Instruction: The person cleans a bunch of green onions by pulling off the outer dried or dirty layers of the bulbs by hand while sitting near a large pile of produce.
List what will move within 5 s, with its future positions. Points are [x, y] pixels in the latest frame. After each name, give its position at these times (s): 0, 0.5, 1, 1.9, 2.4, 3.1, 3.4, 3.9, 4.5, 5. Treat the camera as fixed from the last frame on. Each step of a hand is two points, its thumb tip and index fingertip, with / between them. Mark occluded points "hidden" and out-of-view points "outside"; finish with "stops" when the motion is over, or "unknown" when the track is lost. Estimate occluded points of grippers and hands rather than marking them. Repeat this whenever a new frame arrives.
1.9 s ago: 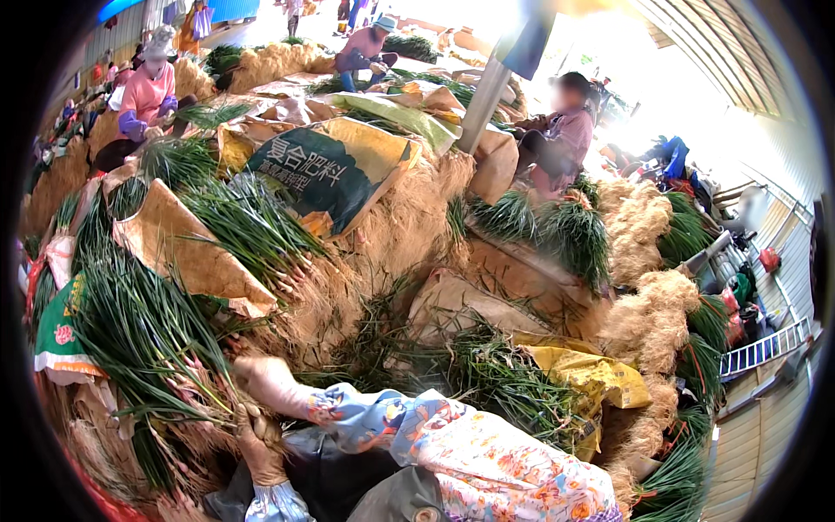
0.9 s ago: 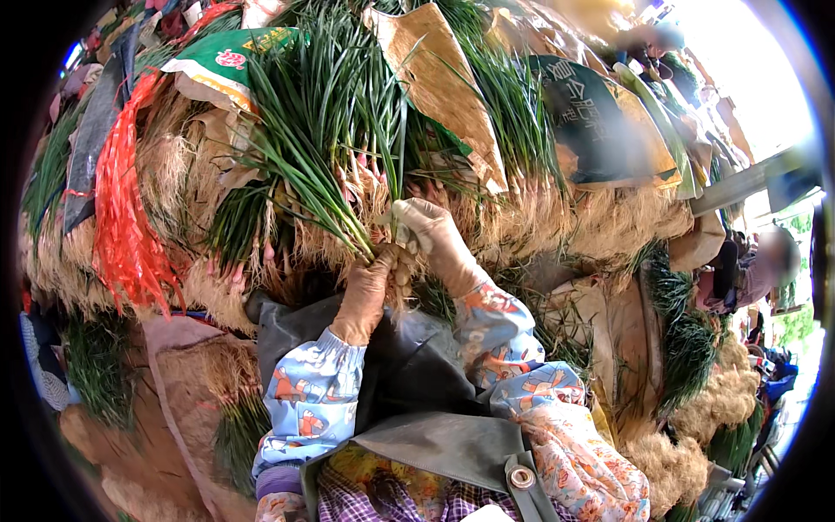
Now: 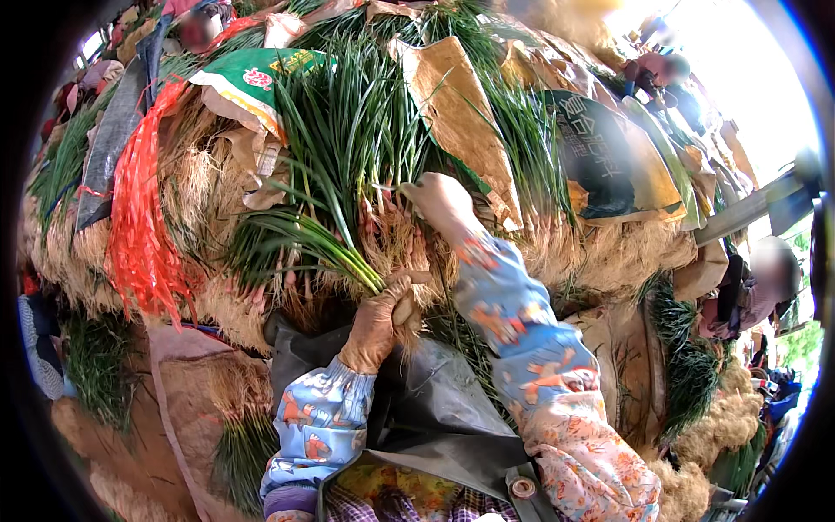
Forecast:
bunch of green onions: [342, 261] [343, 260] [354, 287] [367, 302] [372, 305] [351, 284] [337, 301] [318, 276] [320, 284] [336, 275]
left hand: [401, 276]/[419, 278] [406, 275]/[413, 282] [414, 320]/[424, 324] [411, 340]/[425, 355] [424, 343]/[431, 348] [400, 323]/[407, 328] [383, 333]/[402, 337] [380, 296]/[393, 292] [373, 308]/[381, 292] [396, 298]/[405, 298]
right hand: [409, 187]/[423, 199] [410, 249]/[415, 250] [466, 292]/[453, 304] [423, 286]/[392, 300] [446, 287]/[447, 288] [395, 277]/[403, 276] [460, 240]/[452, 248] [424, 227]/[429, 231] [447, 317]/[447, 313] [411, 242]/[412, 251]

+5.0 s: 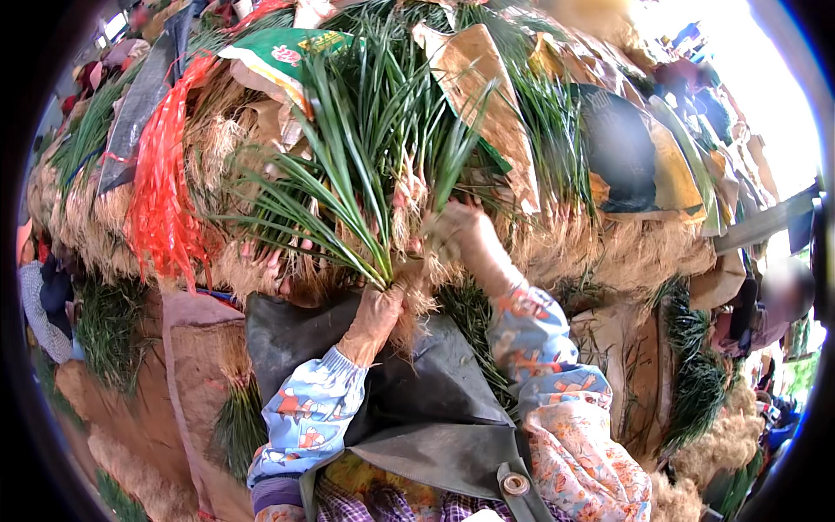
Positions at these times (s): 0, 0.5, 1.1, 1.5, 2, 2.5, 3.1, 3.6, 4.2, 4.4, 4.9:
bunch of green onions: [352, 244] [300, 254] [348, 238] [347, 240] [337, 246] [284, 265] [320, 248] [327, 246] [311, 247] [302, 241] [311, 247]
left hand: [410, 271]/[419, 272] [358, 258]/[375, 249] [399, 263]/[411, 266] [385, 251]/[398, 266] [373, 257]/[393, 272] [332, 284]/[352, 292] [366, 266]/[376, 269] [356, 273]/[379, 281] [361, 269]/[380, 270] [367, 263]/[372, 262] [354, 267]/[362, 286]
right hand: [429, 217]/[430, 227] [433, 211]/[442, 214] [439, 198]/[430, 209] [402, 220]/[407, 233] [391, 235]/[381, 246] [471, 329]/[477, 320] [361, 231]/[373, 235] [360, 219]/[357, 232] [378, 217]/[399, 231] [378, 203]/[389, 212] [397, 218]/[396, 220]

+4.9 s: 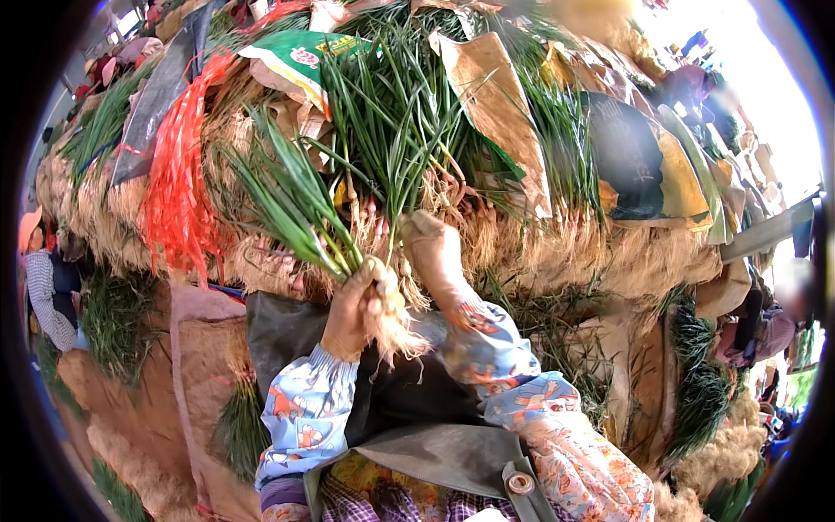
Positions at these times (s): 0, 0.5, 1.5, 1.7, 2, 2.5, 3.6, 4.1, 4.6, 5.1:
bunch of green onions: [326, 245] [335, 242] [344, 239] [334, 246] [353, 242] [315, 256] [322, 258] [327, 255] [325, 257] [338, 252]
left hand: [368, 266]/[375, 285] [374, 259]/[387, 244] [395, 257]/[406, 262] [385, 265]/[404, 274] [396, 267]/[414, 275] [370, 263]/[385, 257] [373, 269]/[385, 278] [388, 270]/[400, 278] [383, 280]/[389, 291] [398, 275]/[409, 276]
right hand: [409, 221]/[408, 223] [424, 168]/[441, 169] [401, 231]/[410, 235] [445, 232]/[438, 241] [400, 227]/[388, 240] [465, 287]/[465, 286] [423, 270]/[410, 252] [479, 299]/[477, 285] [471, 225]/[463, 225] [428, 204]/[436, 209]

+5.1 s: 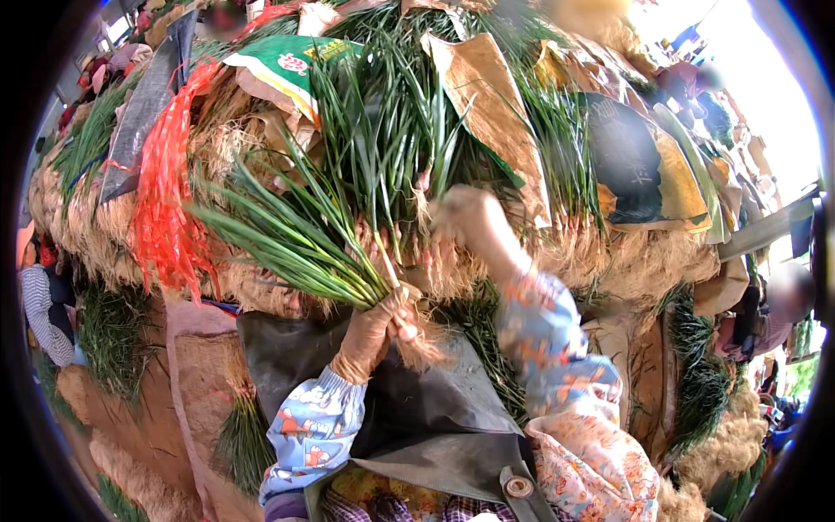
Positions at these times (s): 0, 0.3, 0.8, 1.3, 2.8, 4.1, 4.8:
bunch of green onions: [337, 268] [343, 262] [321, 269] [340, 265] [323, 271] [312, 285] [322, 281]
left hand: [400, 290]/[411, 291] [398, 285]/[409, 291] [367, 281]/[377, 285] [398, 282]/[409, 287] [380, 297]/[387, 296] [330, 314]/[345, 325] [339, 311]/[359, 316]
right hand: [428, 214]/[437, 219] [399, 241]/[395, 251] [446, 263]/[457, 260] [406, 229]/[417, 234] [396, 215]/[410, 218] [462, 340]/[464, 338] [449, 324]/[447, 317]

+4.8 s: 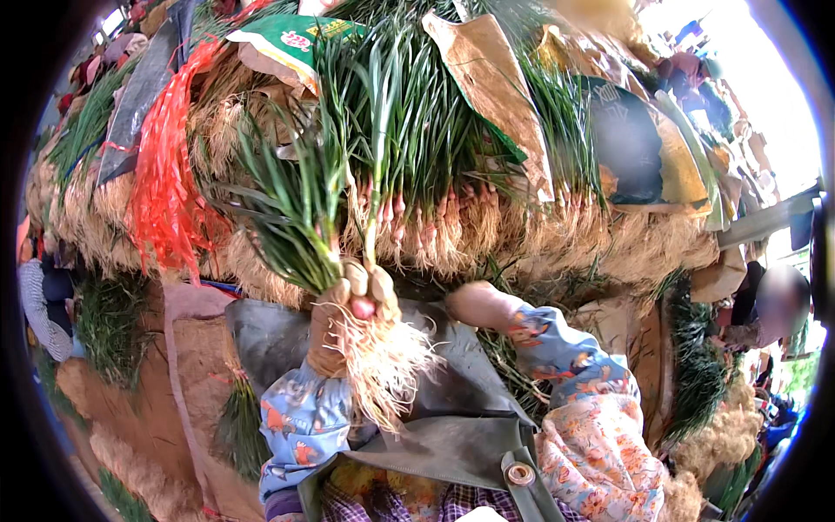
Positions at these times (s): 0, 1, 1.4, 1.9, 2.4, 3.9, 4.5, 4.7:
bunch of green onions: [316, 254] [323, 251] [289, 238] [323, 241] [313, 243] [293, 255] [321, 246] [321, 251]
left hand: [335, 285]/[355, 290] [360, 282]/[374, 291] [339, 268]/[353, 229] [379, 270]/[391, 267] [351, 267]/[355, 266] [337, 285]/[345, 269] [369, 281]/[377, 274] [367, 281]/[378, 267]
right hand: [445, 301]/[443, 294] [454, 268]/[455, 267] [376, 185]/[399, 188] [386, 217]/[386, 224] [451, 223]/[454, 225] [427, 254]/[433, 254] [370, 233]/[371, 238] [369, 225]/[369, 243]

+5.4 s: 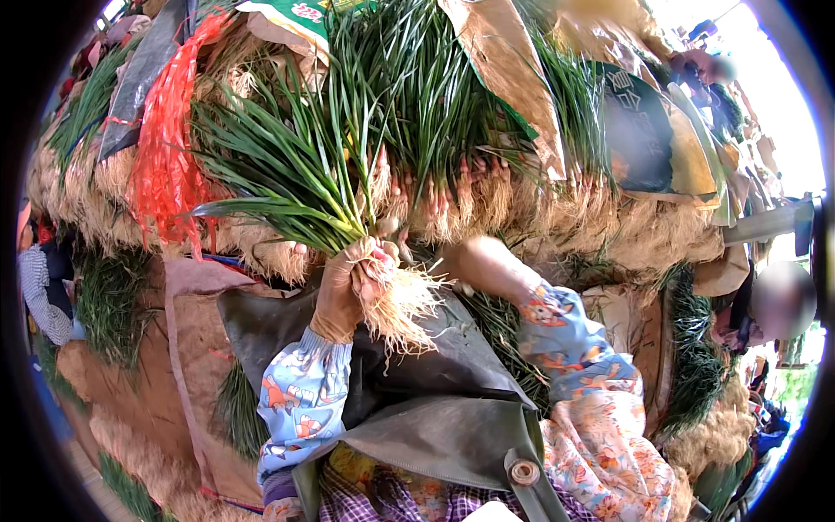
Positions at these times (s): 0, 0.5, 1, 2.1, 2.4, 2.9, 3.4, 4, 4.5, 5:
bunch of green onions: [333, 215] [349, 217] [325, 217] [350, 216] [348, 222] [346, 217] [318, 228] [359, 220] stops
left hand: [366, 243]/[380, 228] [396, 251]/[398, 246] [366, 247]/[378, 206] [391, 257]/[398, 244] [393, 256]/[396, 247] [371, 256]/[385, 244] [345, 275]/[356, 253] [406, 256]/[413, 243] [395, 249]/[410, 226] [401, 253]/[408, 253]
right hand: [442, 251]/[451, 253] [403, 213]/[416, 218] [431, 240]/[440, 236] [461, 227]/[468, 232] [401, 191]/[414, 190] [422, 214]/[407, 231] [442, 221]/[443, 220] [455, 184]/[458, 183] [459, 250]/[466, 257] [407, 218]/[408, 225]

